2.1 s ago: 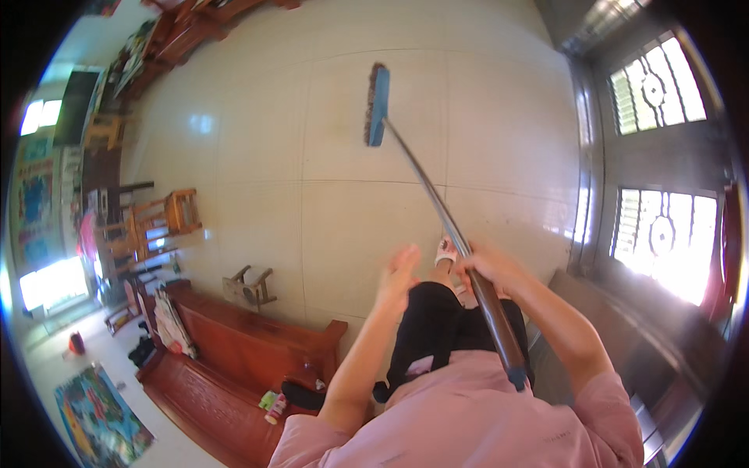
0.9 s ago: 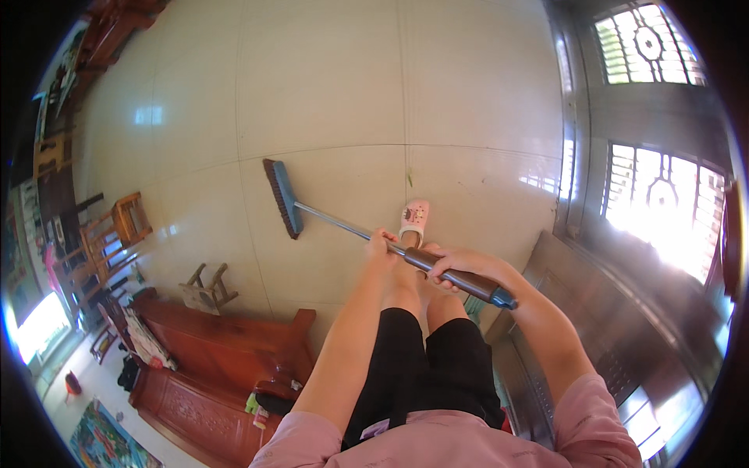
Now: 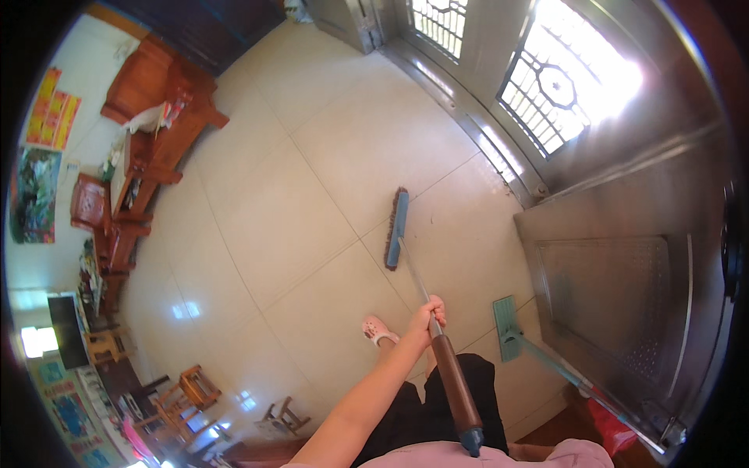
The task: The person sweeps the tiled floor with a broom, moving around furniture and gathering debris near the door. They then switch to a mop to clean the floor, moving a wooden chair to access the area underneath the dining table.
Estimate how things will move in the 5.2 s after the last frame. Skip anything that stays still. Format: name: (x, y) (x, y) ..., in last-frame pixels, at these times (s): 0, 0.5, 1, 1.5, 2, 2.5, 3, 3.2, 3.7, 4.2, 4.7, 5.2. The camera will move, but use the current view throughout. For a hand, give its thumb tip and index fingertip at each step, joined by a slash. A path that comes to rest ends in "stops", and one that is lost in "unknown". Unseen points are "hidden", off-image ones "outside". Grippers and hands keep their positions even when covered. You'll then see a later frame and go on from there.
broom with blue head and metal handle: (424, 292) (427, 291) (428, 291) (423, 296) (292, 335) (234, 354) (264, 322) (304, 300) (405, 288) (306, 366) (362, 336) (423, 292)
left hand: (438, 300)/(432, 308) (440, 303)/(432, 307) (440, 300)/(437, 309) (445, 298)/(445, 306) (339, 323)/(341, 332) (256, 343)/(259, 345) (292, 312)/(297, 312) (342, 294)/(351, 296) (462, 298)/(465, 303) (339, 357)/(343, 360) (411, 333)/(418, 335) (472, 300)/(475, 307)
right hand: (489, 441)/(484, 447) (433, 297)/(423, 299) (446, 308)/(435, 309) (551, 388)/(551, 388) (329, 435)/(337, 421) (250, 369)/(254, 365) (279, 336)/(287, 326) (329, 334)/(339, 318) (484, 403)/(484, 358) (358, 395)/(354, 382) (420, 399)/(418, 381) (465, 437)/(475, 394)

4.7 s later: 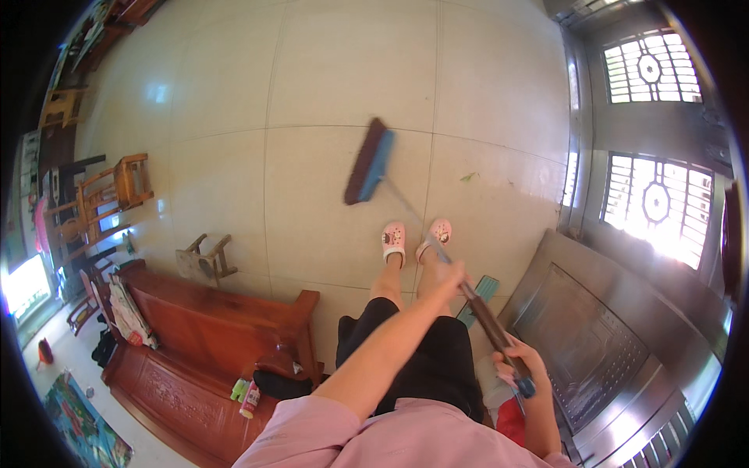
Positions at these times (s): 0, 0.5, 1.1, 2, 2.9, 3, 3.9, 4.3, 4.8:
broom with blue head and metal handle: (429, 238) (555, 256) (350, 125) (261, 73) (529, 142) (506, 110) outside (433, 30) (506, 21)
left hand: (458, 263)/(461, 269) (566, 288)/(565, 296) (400, 157)/(403, 164) (301, 89)/(304, 92) (548, 212)/(533, 204) (537, 183)/(521, 176) (306, 22)/(305, 24) (464, 80)/(450, 82) (532, 72)/(519, 78)
right hand: (511, 353)/(497, 331) (566, 406)/(567, 372) (487, 271)/(459, 236) (317, 70)/(311, 81) (560, 304)/(548, 276) (554, 276)/(539, 244) outside (496, 46)/(480, 59) outside/(500, 23)

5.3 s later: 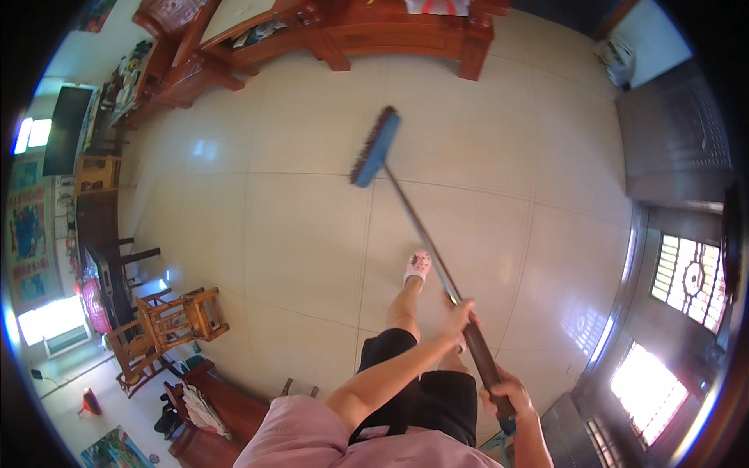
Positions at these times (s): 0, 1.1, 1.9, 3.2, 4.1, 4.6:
broom with blue head and metal handle: (433, 255) (519, 309) (402, 183) (517, 226) (408, 127) (407, 81)
left hand: (472, 302)/(458, 295) (533, 361)/(523, 352) (449, 243)/(437, 236) (522, 303)/(510, 294) (422, 166)/(418, 159) (412, 94)/(406, 91)
right hand: (498, 392)/(484, 363) (531, 426)/(520, 426) (473, 339)/(460, 313) (501, 374)/(483, 382) (420, 211)/(424, 211) (419, 127)/(419, 129)

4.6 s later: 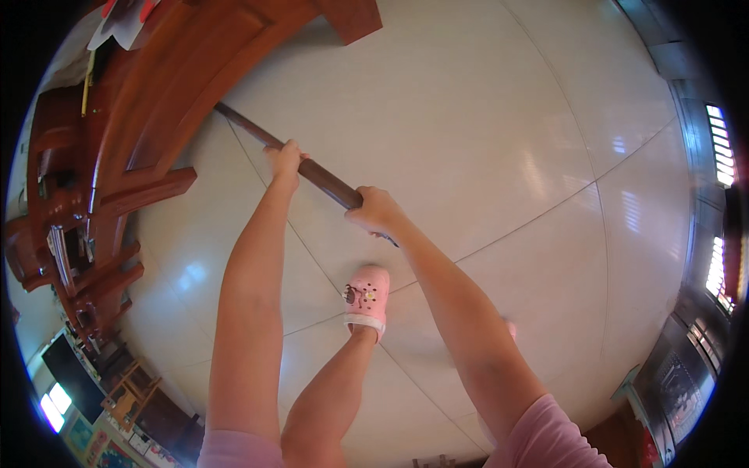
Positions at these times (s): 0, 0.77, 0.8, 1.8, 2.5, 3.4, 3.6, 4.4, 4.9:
broom with blue head and metal handle: (264, 138) (380, 247) (390, 260) outside hidden hidden hidden hidden hidden
left hand: (295, 144)/(284, 145) (447, 339)/(424, 327) (456, 351)/(433, 340) outside unknown
right hand: (355, 217)/(357, 211) (466, 418)/(468, 412) (474, 428)/(477, 423) unknown

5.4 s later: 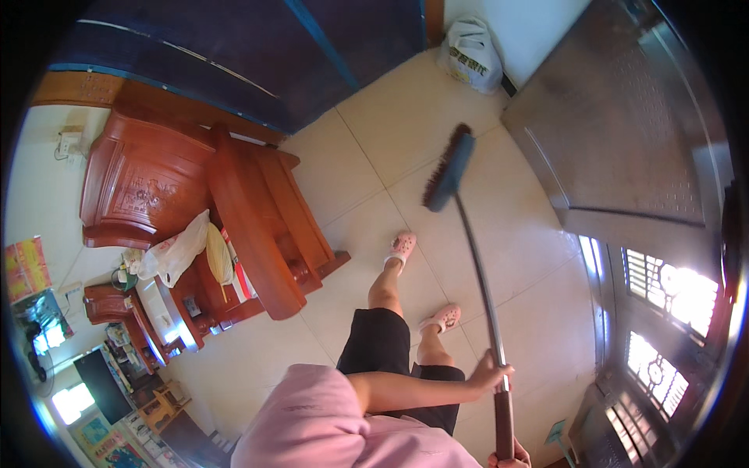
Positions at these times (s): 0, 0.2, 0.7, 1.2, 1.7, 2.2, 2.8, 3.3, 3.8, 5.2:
broom with blue head and metal handle: (486, 298) (414, 231) (320, 107) (432, 163) (502, 253) (396, 173) (353, 75) (313, 95) (283, 128) (343, 86)
left hand: (512, 366)/(503, 358) (462, 283)/(455, 281) (353, 98)/(352, 101) (470, 192)/(458, 196) (530, 327)/(522, 331) (444, 202)/(440, 212) (391, 72)/(395, 78) (331, 88)/(332, 91) (270, 144)/(275, 142) (378, 94)/(383, 95)
right hand: (505, 461)/(502, 445) (488, 390)/(483, 356) (365, 64)/(373, 78) (521, 224)/(509, 242) (523, 417)/(520, 408) (531, 371)/(532, 317) (513, 28)/(483, 23) (409, 43)/(393, 39) (323, 103)/(319, 100) (461, 43)/(444, 39)

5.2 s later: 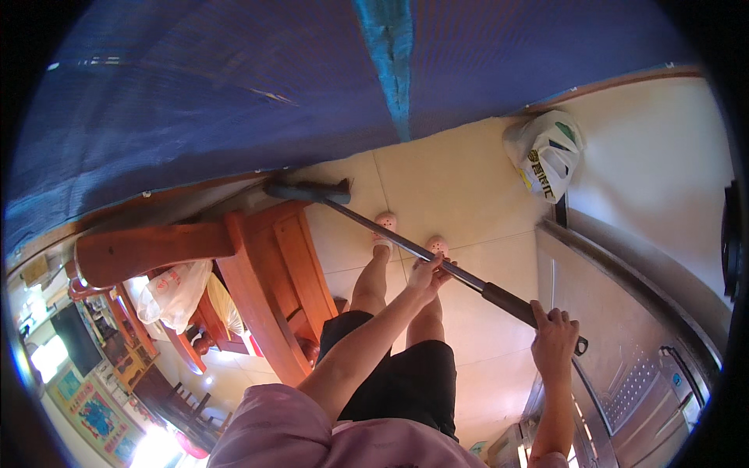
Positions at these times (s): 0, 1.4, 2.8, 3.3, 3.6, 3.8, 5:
broom with blue head and metal handle: (407, 246) (456, 312) (488, 324) (478, 375) (472, 341) (479, 328) (486, 452)
left hand: (440, 255)/(444, 256) (454, 322)/(449, 323) (465, 341)/(453, 328) (447, 389)/(441, 376) (440, 343)/(436, 341) (451, 306)/(448, 307) (468, 441)/(467, 440)
right hand: (550, 329)/(542, 304) (462, 429)/(460, 421) (434, 459)/(434, 445) outside (421, 461)/(424, 432) (452, 411)/(451, 399) outside

